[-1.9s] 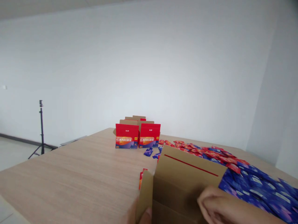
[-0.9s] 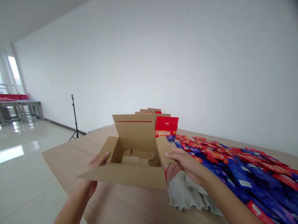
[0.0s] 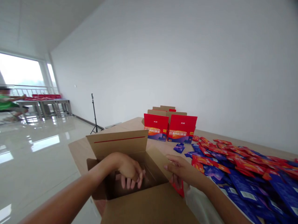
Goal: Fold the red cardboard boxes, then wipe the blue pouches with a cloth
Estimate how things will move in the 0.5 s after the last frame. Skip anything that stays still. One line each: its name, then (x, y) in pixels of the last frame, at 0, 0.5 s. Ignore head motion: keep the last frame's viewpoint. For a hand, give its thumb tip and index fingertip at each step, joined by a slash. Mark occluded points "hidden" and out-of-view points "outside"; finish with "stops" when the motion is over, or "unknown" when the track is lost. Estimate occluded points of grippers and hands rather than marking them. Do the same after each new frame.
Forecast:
open red and blue printed cardboard box: (133, 180) (134, 172)
left hand: (135, 186)/(140, 193) (148, 178)/(147, 172)
right hand: (162, 167)/(160, 163) (162, 161)/(159, 159)

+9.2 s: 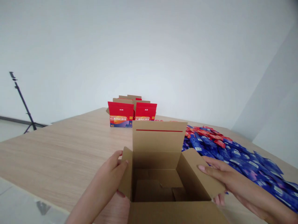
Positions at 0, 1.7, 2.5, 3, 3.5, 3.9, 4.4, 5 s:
open red and blue printed cardboard box: (163, 184) (121, 133) (123, 129) (125, 124) stops
left hand: (131, 159)/(131, 155) (101, 130)/(101, 131) (115, 143)/(114, 143) (117, 148)/(116, 148) (125, 152)/(124, 150) (131, 152)/(129, 155) (166, 174)/(168, 175) (144, 153)/(140, 150)
right hand: (197, 165)/(195, 159) (138, 128)/(137, 129) (134, 133)/(135, 131) (136, 128)/(137, 125) (151, 131)/(149, 129) (198, 163)/(193, 163) (198, 175)/(194, 171) (198, 172)/(193, 164)

